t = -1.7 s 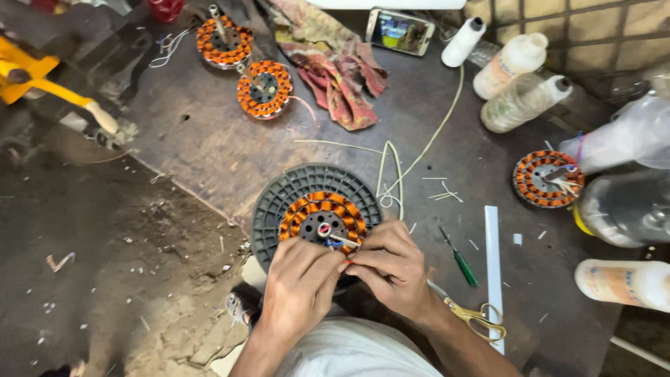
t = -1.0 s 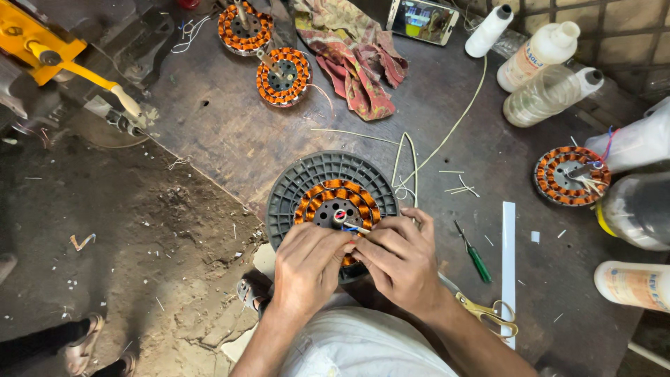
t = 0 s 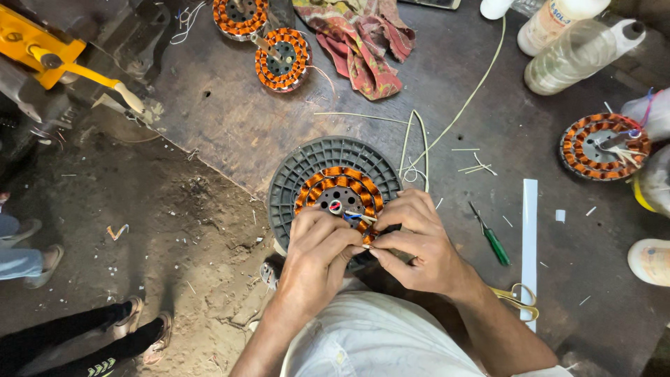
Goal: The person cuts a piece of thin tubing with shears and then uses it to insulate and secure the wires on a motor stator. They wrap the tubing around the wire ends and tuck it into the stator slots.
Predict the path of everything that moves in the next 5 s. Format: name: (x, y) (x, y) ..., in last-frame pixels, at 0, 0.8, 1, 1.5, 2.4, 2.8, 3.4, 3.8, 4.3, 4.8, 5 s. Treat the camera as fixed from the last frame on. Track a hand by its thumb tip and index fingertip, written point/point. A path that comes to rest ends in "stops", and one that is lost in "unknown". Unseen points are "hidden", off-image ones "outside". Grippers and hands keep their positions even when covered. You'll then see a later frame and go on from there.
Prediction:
copper-wound motor stator with sleeved lead wires: (338, 207) (341, 207) (339, 207) (337, 209) (313, 203) (312, 200) (308, 203) stops
left hand: (358, 248)/(356, 241) (386, 249)/(381, 227) (379, 239)/(377, 218) (360, 229)/(354, 220) (329, 219)/(320, 214) (326, 217)/(317, 212) (316, 237)/(319, 221) (321, 244)/(329, 229) (326, 252)/(335, 232) (320, 249)/(331, 230) (322, 244)/(333, 228)
right hand: (373, 252)/(378, 245) (393, 228)/(392, 213) (390, 235)/(389, 223) (383, 229)/(377, 214) (355, 230)/(350, 213) (347, 223)/(350, 211) (353, 224)/(353, 217) (350, 232)/(351, 226) (348, 244)/(347, 230) (352, 237)/(352, 225) (354, 234)/(353, 224)

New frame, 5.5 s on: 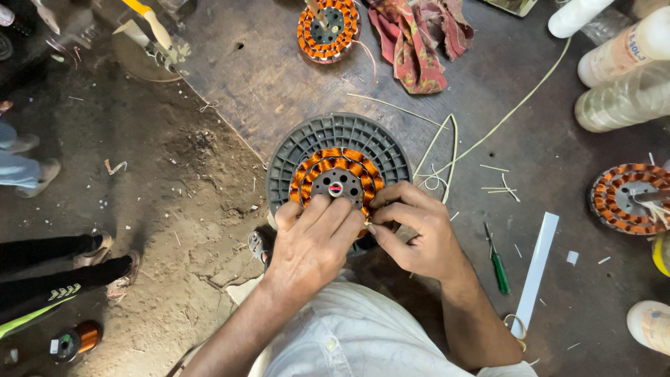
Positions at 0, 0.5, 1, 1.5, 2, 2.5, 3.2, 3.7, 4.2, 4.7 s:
copper-wound motor stator with sleeved lead wires: (336, 192) (337, 190) (334, 188) (330, 187) (337, 188) (335, 198) (339, 203) (338, 210) (337, 211) (334, 204)
left hand: (349, 233)/(357, 221) (353, 230)/(365, 216) (337, 215)/(339, 206) (330, 205)/(321, 201) (341, 249)/(289, 160) (339, 225)/(322, 198) (349, 197)/(343, 196) (352, 206)/(335, 199) (351, 213)/(329, 201) (358, 198)/(327, 194)
right hand: (374, 228)/(377, 221) (373, 225)/(377, 217) (354, 227)/(360, 209) (355, 220)/(360, 211) (377, 207)/(367, 199) (363, 214)/(374, 207) (369, 208)/(370, 208) (354, 219)/(373, 217) (349, 217)/(358, 201) (358, 210)/(363, 202)

